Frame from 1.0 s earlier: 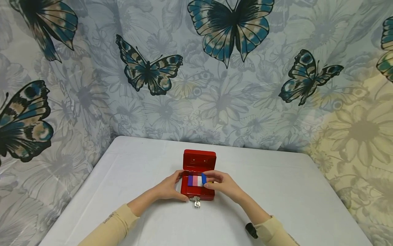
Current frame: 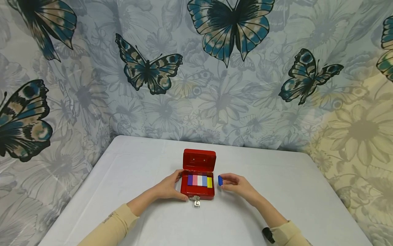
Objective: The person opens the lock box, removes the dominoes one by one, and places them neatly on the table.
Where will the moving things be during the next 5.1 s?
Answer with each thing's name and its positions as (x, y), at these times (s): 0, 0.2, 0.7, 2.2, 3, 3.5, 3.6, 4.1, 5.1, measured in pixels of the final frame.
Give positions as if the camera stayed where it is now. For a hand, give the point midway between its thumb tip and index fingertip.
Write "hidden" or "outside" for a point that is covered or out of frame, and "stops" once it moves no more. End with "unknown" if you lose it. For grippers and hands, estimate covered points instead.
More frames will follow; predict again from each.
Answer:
dark blue domino: (220, 180) (222, 182) (221, 186) (218, 190) stops
right hand: (226, 181) (228, 183) (227, 187) (222, 192) (222, 192) (222, 192) (222, 192) (222, 191) (225, 184)

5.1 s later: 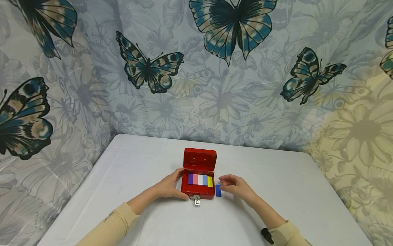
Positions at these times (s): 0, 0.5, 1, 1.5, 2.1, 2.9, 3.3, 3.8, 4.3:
right hand: (225, 183) (223, 180) (214, 178) (205, 178) (199, 181) (194, 182) stops

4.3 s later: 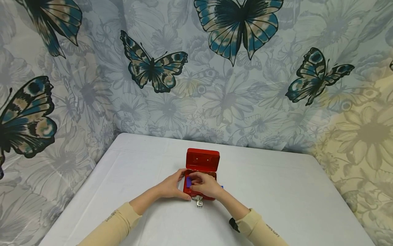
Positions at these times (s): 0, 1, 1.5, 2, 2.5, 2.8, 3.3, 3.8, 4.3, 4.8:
purple domino: (189, 182) (187, 183) (187, 183) (187, 183) (191, 182) (194, 182) (200, 182) (208, 180) (217, 180) (226, 184)
right hand: (195, 183) (192, 184) (191, 184) (191, 184) (195, 183) (199, 183) (204, 183) (212, 181) (221, 180) (229, 184)

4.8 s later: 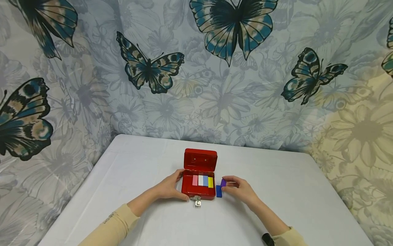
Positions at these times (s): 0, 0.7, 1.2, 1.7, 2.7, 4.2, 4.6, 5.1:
purple domino: (223, 183) (227, 189) stops
right hand: (227, 183) (230, 190) (230, 191) (229, 192) (230, 193) (231, 186) (227, 183) (221, 181)

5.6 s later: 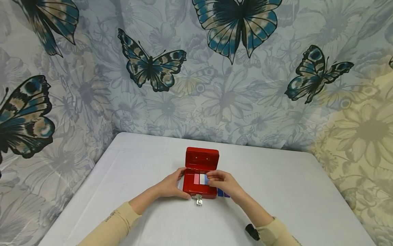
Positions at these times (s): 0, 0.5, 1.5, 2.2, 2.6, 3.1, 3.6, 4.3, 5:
pink domino: (196, 179) (196, 179) (196, 180) (194, 182) (193, 181) (194, 181) (191, 182) stops
right hand: (213, 179) (206, 178) (200, 181) (198, 184) (198, 182) (198, 181) (195, 183) stops

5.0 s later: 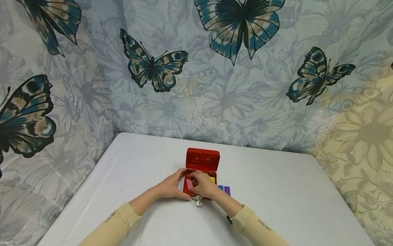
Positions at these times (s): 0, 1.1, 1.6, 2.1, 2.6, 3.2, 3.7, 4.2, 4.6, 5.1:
pink domino: (190, 184) (192, 182) (194, 182) (198, 181) (206, 181) (220, 182) (231, 186) (234, 190) stops
right hand: (193, 185) (196, 184) (198, 184) (203, 183) (210, 181) (225, 182) (235, 187) (239, 191) stops

